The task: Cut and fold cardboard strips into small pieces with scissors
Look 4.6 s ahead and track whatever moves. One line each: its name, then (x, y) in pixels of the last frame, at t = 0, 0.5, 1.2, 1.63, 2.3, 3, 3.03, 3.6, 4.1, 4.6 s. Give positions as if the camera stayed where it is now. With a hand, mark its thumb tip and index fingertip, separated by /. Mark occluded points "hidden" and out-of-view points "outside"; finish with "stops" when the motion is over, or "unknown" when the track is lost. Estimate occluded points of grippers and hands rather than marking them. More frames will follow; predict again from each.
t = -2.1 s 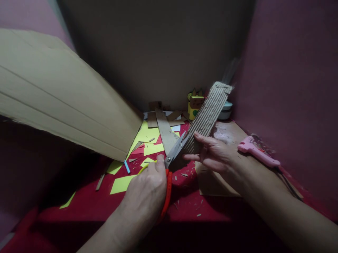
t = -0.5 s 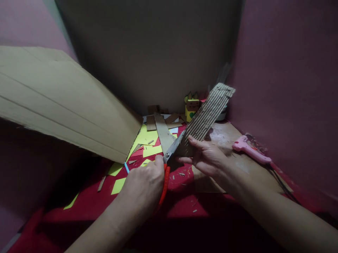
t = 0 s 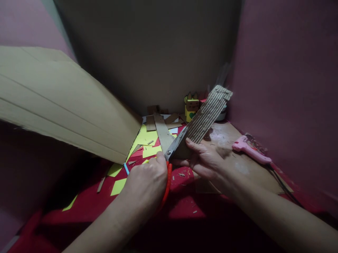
red and yellow handled scissors: (168, 156) (169, 154) (161, 152) (148, 137) (152, 133) (159, 147) (161, 149) (152, 154) (143, 174) (139, 181)
long printed cardboard strip: (201, 124) (199, 124) (192, 126) (230, 118) (177, 144) (179, 123) (178, 124) (169, 143) (167, 135) (163, 128)
left hand: (153, 169)/(160, 166) (156, 171)/(163, 167) (147, 167)/(152, 164) (159, 139)/(159, 135) (169, 135)/(162, 126) (175, 158)/(167, 145) (175, 159)/(168, 146) (168, 165)/(161, 151) (140, 189)/(141, 173) (130, 199)/(132, 178)
right hand: (185, 139)/(182, 136) (183, 141)/(182, 138) (196, 125)/(202, 129) (207, 121)/(212, 114) (182, 162)/(176, 158) (173, 135)/(172, 131) (173, 136)/(172, 131) (164, 163)/(161, 153) (160, 154)/(160, 145) (152, 148)/(156, 142)

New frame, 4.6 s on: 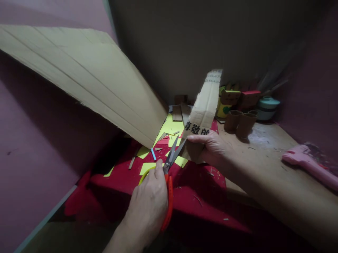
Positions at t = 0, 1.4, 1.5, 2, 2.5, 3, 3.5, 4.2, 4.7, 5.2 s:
red and yellow handled scissors: (167, 167) (172, 170) (173, 170) (175, 169) (172, 172) (169, 170) (171, 170) (171, 170) (172, 168) (170, 168)
long printed cardboard strip: (201, 118) (201, 124) (201, 123) (201, 123) (199, 127) (198, 123) (197, 127) (198, 122) stops
left hand: (160, 183)/(161, 163) (166, 182)/(174, 175) (161, 185)/(170, 178) (163, 184)/(171, 175) (160, 188)/(169, 180) (157, 187)/(163, 175) (166, 187)/(169, 172) (164, 194)/(162, 161) (165, 184)/(164, 161) (154, 186)/(161, 160)
right hand: (186, 138)/(191, 132) (186, 143)/(188, 135) (187, 144)/(189, 135) (186, 146)/(188, 136) (193, 134)/(195, 133) (197, 128)/(202, 127) (192, 131)/(193, 131) (191, 133)/(187, 132) (189, 137)/(185, 135) (194, 131)/(197, 130)

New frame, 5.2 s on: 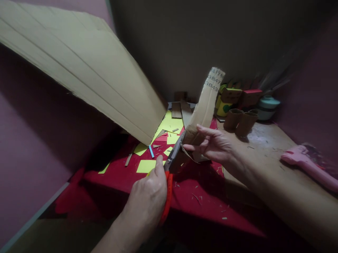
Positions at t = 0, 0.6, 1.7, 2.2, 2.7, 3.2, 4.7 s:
red and yellow handled scissors: (168, 166) (170, 164) (162, 161) (166, 170) (166, 169) (172, 159) hidden
long printed cardboard strip: (200, 119) (205, 115) (214, 110) (217, 108) (215, 108) (213, 110) (212, 113)
left hand: (151, 184)/(159, 158) (154, 180)/(161, 156) (154, 172)/(156, 151) (159, 185)/(161, 158) (160, 182)/(162, 162) (160, 176)/(167, 151) unknown

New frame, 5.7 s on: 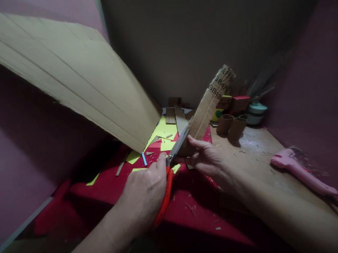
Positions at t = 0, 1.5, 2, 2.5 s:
red and yellow handled scissors: (168, 160) (167, 161) (165, 148) (156, 154)
long printed cardboard strip: (201, 120) (203, 120) (203, 121) (199, 127)
left hand: (156, 176)/(162, 157) (158, 175)/(161, 163) (169, 159)/(170, 139) (162, 165)/(160, 142)
right hand: (185, 137)/(184, 136) (186, 136)/(185, 135) (186, 137)/(185, 134) (194, 126)/(198, 125)

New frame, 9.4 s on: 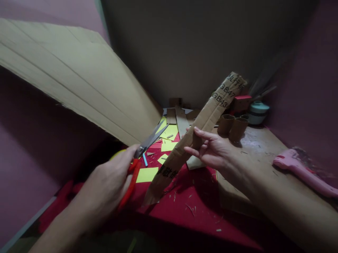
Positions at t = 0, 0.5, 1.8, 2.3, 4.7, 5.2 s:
red and yellow handled scissors: (138, 155) (155, 170) (145, 161) (160, 161) (132, 167) (132, 153)
long printed cardboard strip: (195, 132) (200, 129) (197, 132) (203, 126) (172, 152) (168, 145)
left hand: (147, 169)/(150, 154) (149, 185)/(156, 165) (147, 180)/(150, 164) (152, 177)/(155, 160) (138, 172)/(150, 173) (134, 154)/(139, 149)
right hand: (195, 130)/(199, 128) (195, 129)/(197, 128) (194, 131)/(196, 129) (193, 130)/(193, 129) (232, 101)/(235, 93) (231, 101)/(236, 95)

